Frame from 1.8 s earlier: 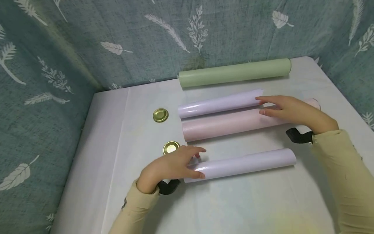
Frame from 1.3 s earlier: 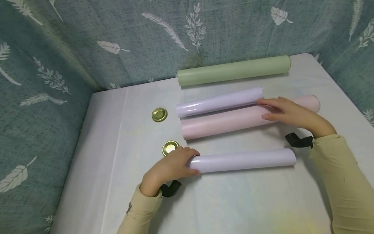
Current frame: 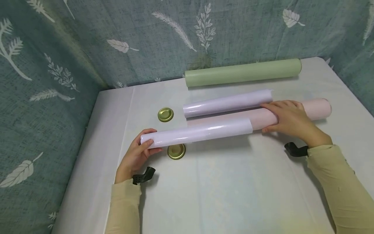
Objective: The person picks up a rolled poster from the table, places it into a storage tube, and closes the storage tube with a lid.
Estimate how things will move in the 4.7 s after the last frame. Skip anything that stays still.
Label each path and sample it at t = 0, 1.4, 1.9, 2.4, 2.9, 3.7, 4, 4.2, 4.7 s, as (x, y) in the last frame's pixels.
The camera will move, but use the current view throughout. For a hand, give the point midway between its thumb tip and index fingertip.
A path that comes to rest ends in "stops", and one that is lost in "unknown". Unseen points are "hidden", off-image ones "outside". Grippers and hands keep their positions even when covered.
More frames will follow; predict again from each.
rolled lavender poster: (197, 133) (163, 131) (155, 126) (156, 126) (158, 127) (161, 130) (164, 130) (167, 130) (171, 129)
pink storage tube: (259, 118) (270, 115) (274, 112) (273, 111) (272, 111) (269, 117) stops
left hand: (151, 136) (120, 130) (112, 131) (112, 130) (112, 130) (117, 129) (120, 129) (122, 129) (126, 129)
right hand: (256, 118) (266, 116) (271, 111) (272, 111) (270, 112) (264, 118) stops

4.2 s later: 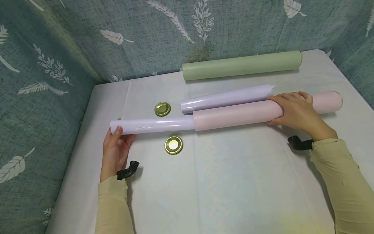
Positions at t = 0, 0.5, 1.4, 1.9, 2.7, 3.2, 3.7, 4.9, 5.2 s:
rolled lavender poster: (164, 125) (168, 124) (173, 124) (176, 125) (178, 125) (178, 124) (180, 125) stops
left hand: (118, 124) (121, 124) (125, 123) (130, 124) (139, 123) (138, 123) (145, 124) (157, 125) (160, 125)

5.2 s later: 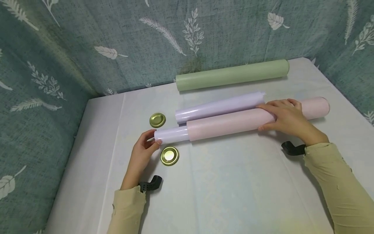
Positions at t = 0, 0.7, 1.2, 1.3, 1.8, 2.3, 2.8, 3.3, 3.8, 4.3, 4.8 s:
rolled lavender poster: (176, 135) (178, 132) (178, 131) (178, 131) (179, 131) (180, 132) (180, 132) (182, 133) (183, 132) stops
left hand: (154, 135) (162, 130) (163, 129) (163, 130) (164, 131) (167, 131) (170, 133) (172, 133) (176, 133) (178, 132) (179, 133)

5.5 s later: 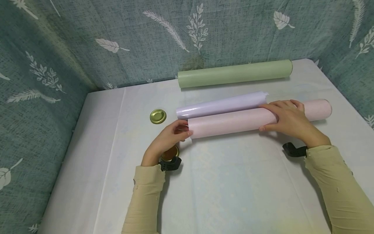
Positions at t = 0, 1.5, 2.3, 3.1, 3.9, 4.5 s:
round gold lid: (170, 153) (170, 153) (170, 153) (167, 136) (164, 133) (163, 134)
left hand: (186, 128) (169, 135) (163, 138) (167, 134) (165, 129) (162, 133)

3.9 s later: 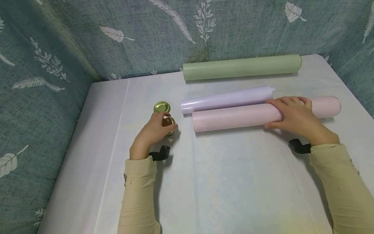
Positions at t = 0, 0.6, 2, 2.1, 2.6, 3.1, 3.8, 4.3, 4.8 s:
pink storage tube: (266, 114) (266, 115) (263, 117) (262, 117) (260, 118) (259, 119) (259, 117) (261, 117) (263, 119)
round gold lid: (169, 126) (168, 126) (177, 126) (178, 125) (182, 124) (183, 126) (184, 124) (186, 123) (187, 125)
left hand: (169, 122) (166, 126) (174, 122) (176, 121) (180, 122) (182, 123) stops
right hand: (260, 114) (260, 116) (255, 118) stops

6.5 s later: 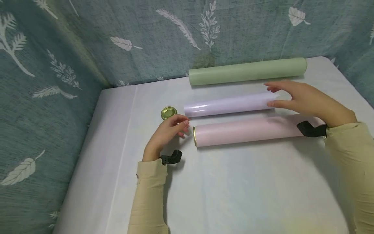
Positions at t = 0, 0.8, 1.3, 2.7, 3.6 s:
rolled lavender poster: (231, 105) (231, 107) (228, 107) (221, 106) (196, 108)
green storage tube: (247, 72) (247, 72) (249, 71) (263, 77) (274, 96)
left hand: (184, 122) (186, 118) (185, 120) (177, 111) (160, 106)
right hand: (261, 96) (231, 63) (225, 69) (249, 79) (256, 98)

